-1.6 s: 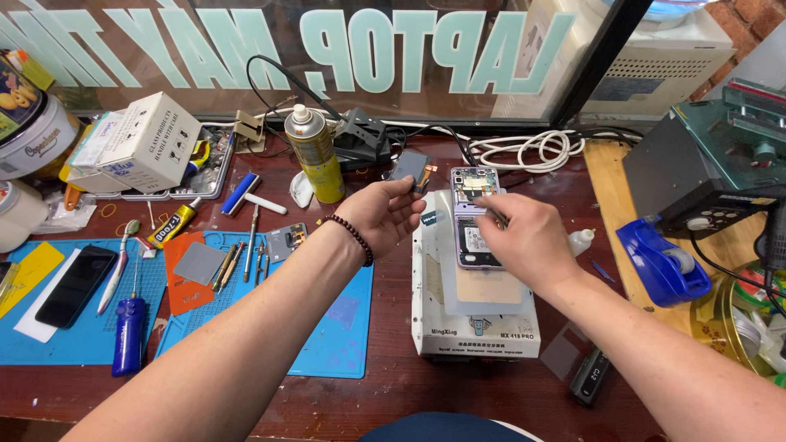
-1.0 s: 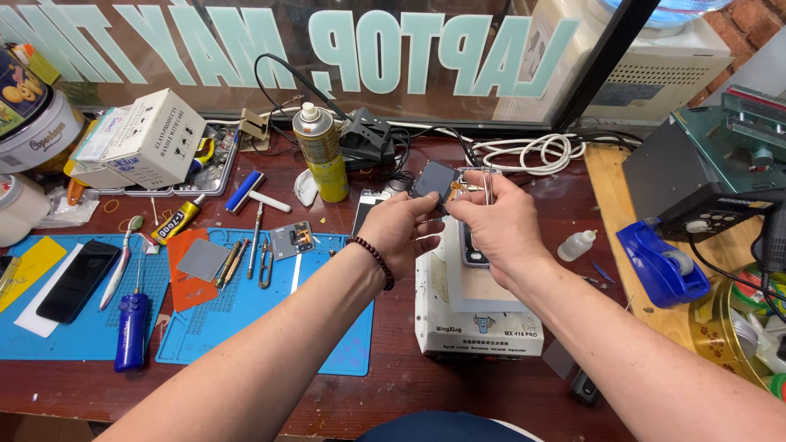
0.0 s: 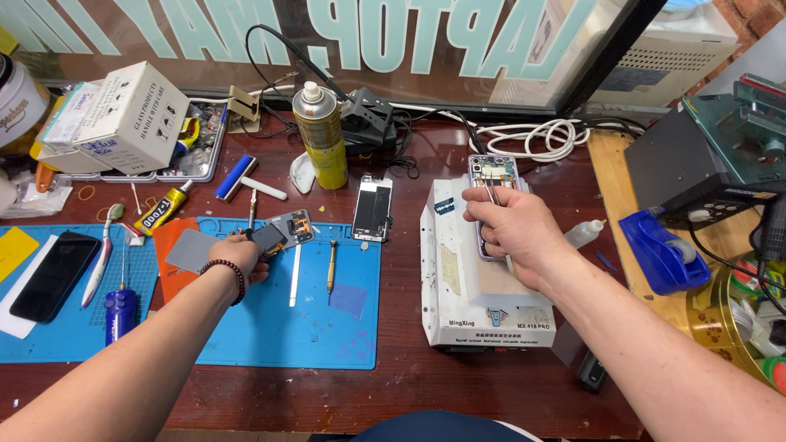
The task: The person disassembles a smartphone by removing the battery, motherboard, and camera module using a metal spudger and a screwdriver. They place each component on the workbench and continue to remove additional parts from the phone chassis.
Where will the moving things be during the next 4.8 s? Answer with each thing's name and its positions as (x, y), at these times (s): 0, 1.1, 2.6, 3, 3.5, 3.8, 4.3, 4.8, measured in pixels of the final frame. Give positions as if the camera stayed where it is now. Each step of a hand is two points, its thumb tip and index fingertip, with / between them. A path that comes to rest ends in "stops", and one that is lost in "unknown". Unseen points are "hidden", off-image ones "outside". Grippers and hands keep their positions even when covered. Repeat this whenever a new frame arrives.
gray charging coil with flex cable: (267, 238) (238, 202) stops
curved metal tweezers: (494, 196) (423, 161) (415, 178) (422, 177) (418, 185) (421, 184) (425, 189) (433, 205)
left hand: (259, 250)/(258, 243) (283, 201)/(286, 202) (358, 182)/(359, 182) (376, 187)/(375, 186) (377, 188)/(379, 188) (375, 191)/(379, 188) (377, 196)/(380, 191) (386, 211)/(382, 193)
right hand: (471, 211)/(463, 199) (421, 166)/(416, 169) (413, 183)/(417, 178) (422, 184)/(423, 179) (414, 189)/(414, 183) (416, 187)/(416, 180) (420, 193)/(417, 189) (432, 211)/(434, 203)

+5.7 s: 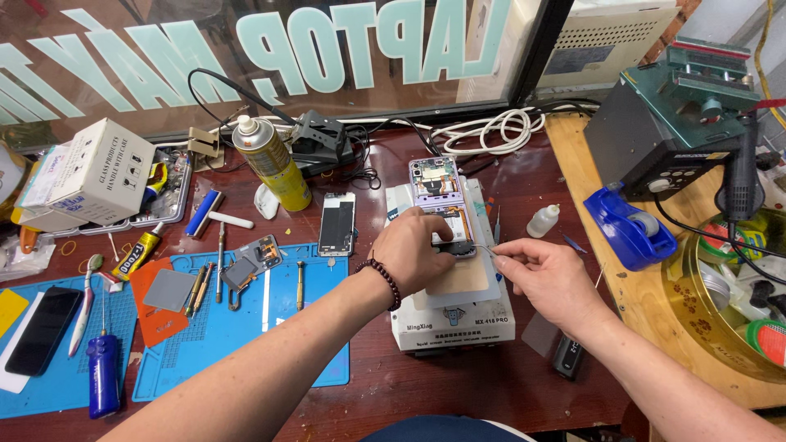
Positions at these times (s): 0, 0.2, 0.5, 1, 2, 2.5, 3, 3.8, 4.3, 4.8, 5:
curved metal tweezers: (501, 253) (502, 252) (514, 240) (478, 233) (478, 227) (479, 225) (487, 228) (477, 234) stops
left hand: (449, 261)/(445, 241) (459, 259)/(464, 239) (461, 258)/(460, 242) (421, 256)/(417, 226) (425, 256)/(422, 236) (429, 257)/(417, 220) (432, 258)/(419, 235) (428, 256)/(418, 243) stops
right hand: (497, 263)/(491, 254) (496, 263)/(489, 251) (495, 258)/(496, 233) (463, 249)/(470, 238) (465, 244)/(470, 237) (471, 245)/(471, 240) (475, 246)/(474, 240) (470, 254)/(471, 243) (465, 252)/(466, 244) (466, 246)/(468, 240) (460, 249)/(457, 241)

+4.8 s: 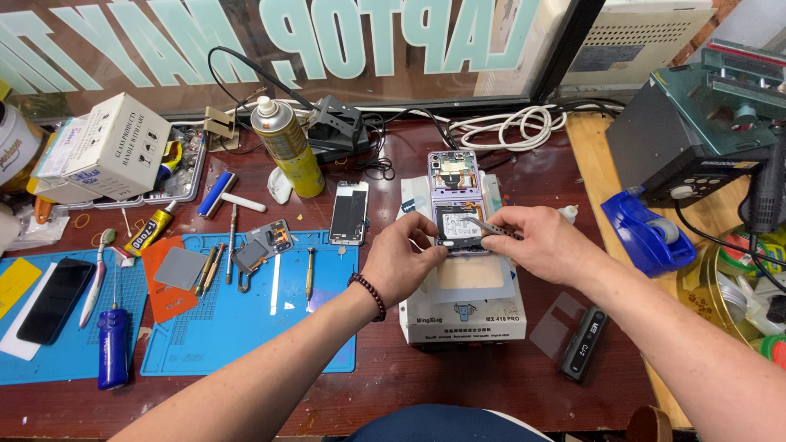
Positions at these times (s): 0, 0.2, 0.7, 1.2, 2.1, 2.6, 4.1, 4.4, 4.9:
curved metal tweezers: (494, 228) (496, 233) (491, 228) (489, 224) (477, 178) (482, 176) (402, 199) (392, 197) (493, 167)
small black speaker module: (461, 243) (461, 243) (457, 241) (453, 222) (437, 197) (439, 195) (285, 255) (275, 263) (282, 265)
left hand: (445, 252)/(433, 240) (445, 253)/(438, 243) (441, 250)/(428, 238) (445, 246)/(427, 223) (443, 213)/(441, 182) (424, 198)/(430, 190) (288, 257)/(283, 247) (272, 266)/(267, 266) (291, 259)/(285, 260)
right hand: (488, 245)/(489, 239) (482, 248)/(479, 239) (481, 246)/(479, 237) (481, 244)/(481, 239) (463, 190)/(461, 192) (458, 194)/(456, 187) (393, 211)/(394, 233) (384, 209)/(382, 231) (495, 168)/(477, 182)

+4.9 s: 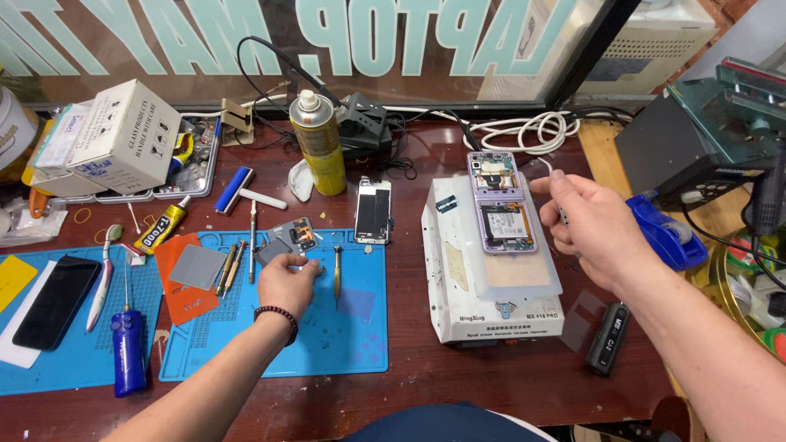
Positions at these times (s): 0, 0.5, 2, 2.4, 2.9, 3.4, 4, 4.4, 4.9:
curved metal tweezers: (551, 176) (552, 225) (549, 256) (544, 258) (547, 257) (554, 259) (518, 178) (510, 181) (523, 204)
left hand: (316, 266)/(307, 266) (482, 236)/(477, 234) (501, 264)/(509, 245) (504, 264)/(512, 247) (505, 264)/(514, 247) (502, 261)/(505, 241) (478, 204)/(478, 198) (472, 211)/(471, 201) (477, 211)/(467, 197)
right hand: (556, 176)/(531, 190) (557, 237)/(547, 235) (539, 263)/(531, 237) (540, 267)/(530, 241) (538, 267)/(530, 243) (544, 266)/(535, 232) (509, 197)/(493, 172) (499, 192)/(491, 180) (520, 214)/(513, 200)

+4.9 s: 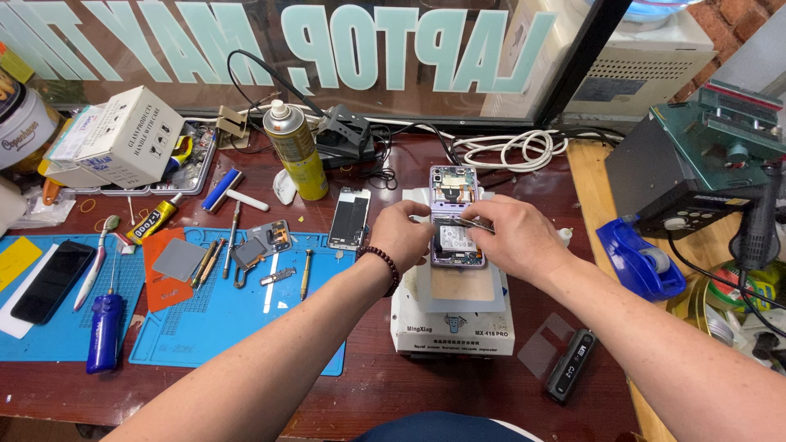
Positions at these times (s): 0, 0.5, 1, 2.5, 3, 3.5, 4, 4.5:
curved metal tweezers: (476, 225) (469, 225) (468, 224) (475, 229) (497, 234) (497, 241) (474, 189) (371, 220)
left hand: (433, 228)/(429, 214) (430, 228)/(429, 212) (431, 227)/(433, 214) (433, 228)/(436, 219) (435, 232)/(429, 212) (438, 237)/(424, 205) (450, 191)/(449, 209) (355, 181)/(368, 193)
right hand: (472, 235)/(467, 219) (465, 233)/(461, 220) (465, 234)/(462, 219) (468, 237)/(466, 224) (491, 242)/(492, 230) (486, 246)/(484, 235) (480, 207)/(469, 189) (498, 207)/(494, 193)

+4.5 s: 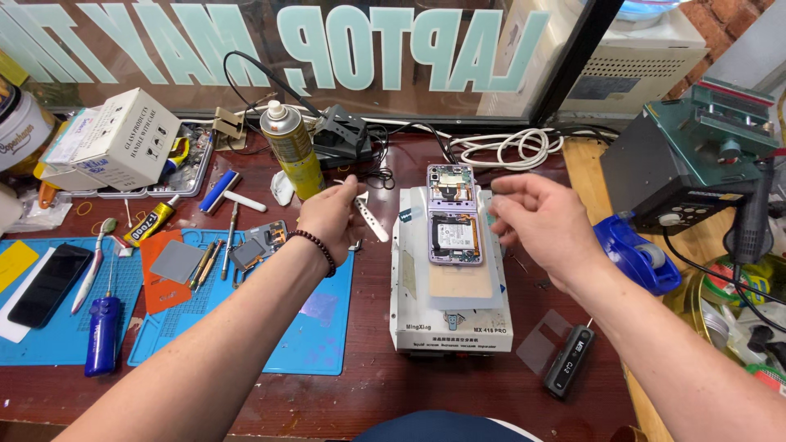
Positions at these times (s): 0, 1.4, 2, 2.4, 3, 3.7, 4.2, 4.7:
gold precision screwdriver: hidden hidden (303, 214) (406, 184) (478, 217) (484, 248) (487, 241) (490, 241)
left hand: (353, 178)/(367, 190) (310, 256)/(299, 255) (310, 224)/(302, 221) (405, 161)/(403, 148) (453, 195)/(443, 193) (437, 272)/(427, 237) (444, 266)/(428, 231) (446, 258)/(435, 228)
right hand: (494, 202)/(490, 188) (484, 196)/(476, 194) (512, 206)/(501, 204) (464, 200)/(452, 198) (466, 236)/(457, 230) (492, 234)/(524, 212) (489, 227)/(502, 205) (486, 229)/(497, 206)

